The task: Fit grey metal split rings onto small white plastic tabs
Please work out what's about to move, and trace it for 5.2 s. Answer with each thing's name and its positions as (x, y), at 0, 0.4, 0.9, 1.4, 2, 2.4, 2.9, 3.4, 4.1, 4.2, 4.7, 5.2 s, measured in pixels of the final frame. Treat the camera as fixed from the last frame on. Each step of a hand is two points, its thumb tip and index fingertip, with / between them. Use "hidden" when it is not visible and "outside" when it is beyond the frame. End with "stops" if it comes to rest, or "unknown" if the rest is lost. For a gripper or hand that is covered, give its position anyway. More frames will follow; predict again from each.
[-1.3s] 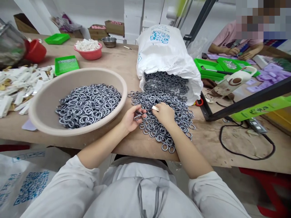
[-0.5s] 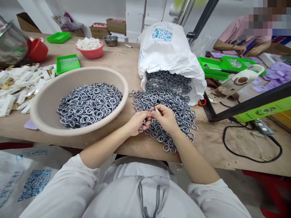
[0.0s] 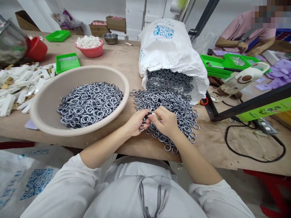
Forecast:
small white-handled blade tool: (151, 113) (155, 111) (157, 110) (156, 113) (162, 107) (158, 110) (157, 111) (158, 110) (159, 105) (159, 106) (158, 109) (163, 109)
handful of grey rings: (144, 122) (145, 123) (141, 117) (141, 118) (144, 118) (145, 119) (144, 117) (148, 121) (148, 126) (147, 125) (146, 121) (145, 121)
left hand: (153, 110)/(149, 116) (152, 113)/(149, 118) (144, 109)/(146, 110) (148, 103)/(144, 111) (153, 108)/(150, 112) (154, 108)/(150, 113) (154, 108)/(147, 112) (154, 109)/(150, 116) (156, 114)/(151, 121) (157, 114)/(152, 121) (154, 113)/(152, 117) (153, 109)/(150, 116)
right hand: (150, 114)/(153, 119) (159, 105)/(162, 114) (157, 112)/(158, 111) (152, 115)/(155, 112) (155, 108)/(157, 112) (153, 110)/(153, 110) (151, 109)/(153, 117) (152, 110)/(152, 111) (158, 107)/(160, 115) (160, 105)/(161, 112) (152, 109)/(156, 114) (157, 106)/(153, 113)

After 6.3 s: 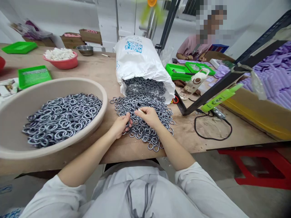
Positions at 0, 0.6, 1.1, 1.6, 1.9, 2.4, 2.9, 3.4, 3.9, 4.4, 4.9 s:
small white-handled blade tool: (140, 111) (136, 114) (132, 117) (134, 115) (135, 115) (137, 112) (139, 112) (131, 118) (133, 117) (135, 115) (136, 113)
handful of grey rings: (127, 125) (129, 126) (127, 124) (125, 125) (122, 120) (129, 125) (127, 126) (126, 125) (127, 126) (121, 120) (125, 120)
left hand: (132, 111)/(132, 122) (135, 114)/(132, 121) (131, 112)/(130, 120) (131, 112)/(129, 120) (124, 110)/(126, 112) (134, 115)/(131, 120) (132, 113)/(130, 121) (130, 112)/(129, 120) (132, 114)/(130, 122) (125, 110)/(125, 113) (133, 114)/(132, 118)
right hand: (134, 113)/(137, 117) (129, 116)/(131, 117) (130, 119)/(135, 123) (133, 109)/(139, 117) (132, 117)/(137, 117) (133, 114)/(137, 118) (132, 112)/(136, 118) (129, 120)/(134, 123) (138, 107)/(142, 114) (135, 117)/(137, 117) (131, 113)/(133, 119)

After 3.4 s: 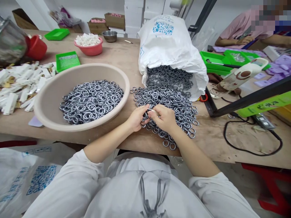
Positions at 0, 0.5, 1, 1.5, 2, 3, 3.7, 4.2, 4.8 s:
small white-handled blade tool: (151, 110) (152, 109) (154, 108) (158, 106) (162, 105) (153, 108) hidden hidden (168, 125)
handful of grey rings: (145, 116) (147, 118) (141, 110) (145, 111) (148, 116) (147, 116) (133, 98) hidden hidden
left hand: (152, 104)/(149, 112) (154, 106)/(150, 114) (146, 101)/(145, 104) (155, 106)/(152, 110) (155, 105)/(151, 111) (152, 106)/(150, 111) (133, 98)/(138, 97) (116, 103)/(118, 100) (151, 124)/(153, 119)
right hand: (149, 111)/(153, 116) (160, 100)/(162, 107) (153, 109)/(155, 110) (153, 105)/(153, 111) (154, 105)/(155, 108) (150, 110)/(153, 115) (184, 90)/(176, 101) unknown

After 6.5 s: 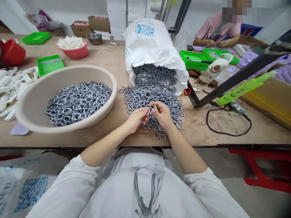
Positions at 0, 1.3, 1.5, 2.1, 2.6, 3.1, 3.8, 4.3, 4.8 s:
small white-handled blade tool: (156, 108) (152, 114) (152, 115) (151, 112) (146, 118) (150, 114) (152, 119) (147, 125) (146, 132)
handful of grey rings: (149, 112) (145, 115) (146, 115) (132, 126) (131, 123) (134, 124) (143, 128) (143, 127) (127, 126)
left hand: (151, 108)/(147, 115) (148, 108)/(144, 117) (147, 111)/(144, 118) (134, 120)/(136, 120) (135, 121)/(135, 122) (137, 122)/(139, 123) (147, 120)/(145, 128) (146, 123)/(143, 131) (132, 121)/(133, 120)
right hand: (149, 108)/(148, 107) (151, 105)/(157, 114) (146, 112)/(149, 113) (146, 114)/(146, 114) (143, 120)/(145, 119) (145, 114)/(147, 118) (145, 118)/(145, 123) (145, 123)/(151, 131) (147, 133)/(148, 134)

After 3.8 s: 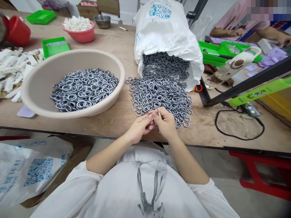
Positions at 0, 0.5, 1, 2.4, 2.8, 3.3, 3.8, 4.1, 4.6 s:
small white-handled blade tool: (160, 114) (154, 119) (151, 127) (155, 123) (160, 113) (159, 110) (151, 116) (157, 116) (159, 118)
handful of grey rings: (150, 122) (150, 121) (133, 119) (145, 127) (135, 127) (137, 119) (133, 121) (142, 122) (148, 127)
left hand: (155, 114)/(151, 123) (154, 117)/(149, 125) (138, 114)/(139, 112) (152, 120)/(145, 128) (143, 121)/(138, 129) (141, 119)/(143, 114) (140, 111)/(137, 116) (151, 122)/(151, 122) (156, 119)/(152, 123)
right hand: (153, 112)/(152, 117) (152, 117)/(157, 126) (152, 127)/(153, 129) (150, 126)/(156, 132) (154, 113)/(157, 116) (156, 110)/(155, 111) (151, 117)/(150, 116) (152, 117)/(151, 119) (150, 120)/(150, 118)

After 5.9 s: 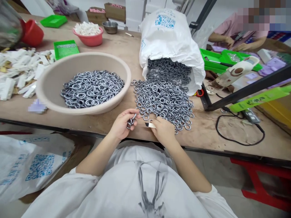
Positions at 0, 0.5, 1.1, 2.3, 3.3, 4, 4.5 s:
small white-handled blade tool: (151, 125) (162, 120) (156, 123) (165, 115) hidden (168, 113) (166, 120)
handful of grey rings: (131, 121) (148, 128) (152, 127) (148, 126) (150, 141) (147, 123) (152, 123)
left hand: (136, 115)/(138, 113) (155, 117)/(155, 128) (157, 116)/(153, 125) (154, 115)/(152, 120) (158, 127)/(150, 135) (152, 112)/(152, 119) (156, 115)/(155, 120)
right hand: (151, 125)/(152, 126) (155, 119)/(154, 123) (157, 123)/(156, 128) (158, 113)/(157, 119) (162, 110)/(163, 118) (161, 112)/(160, 114) (158, 120)/(157, 118)

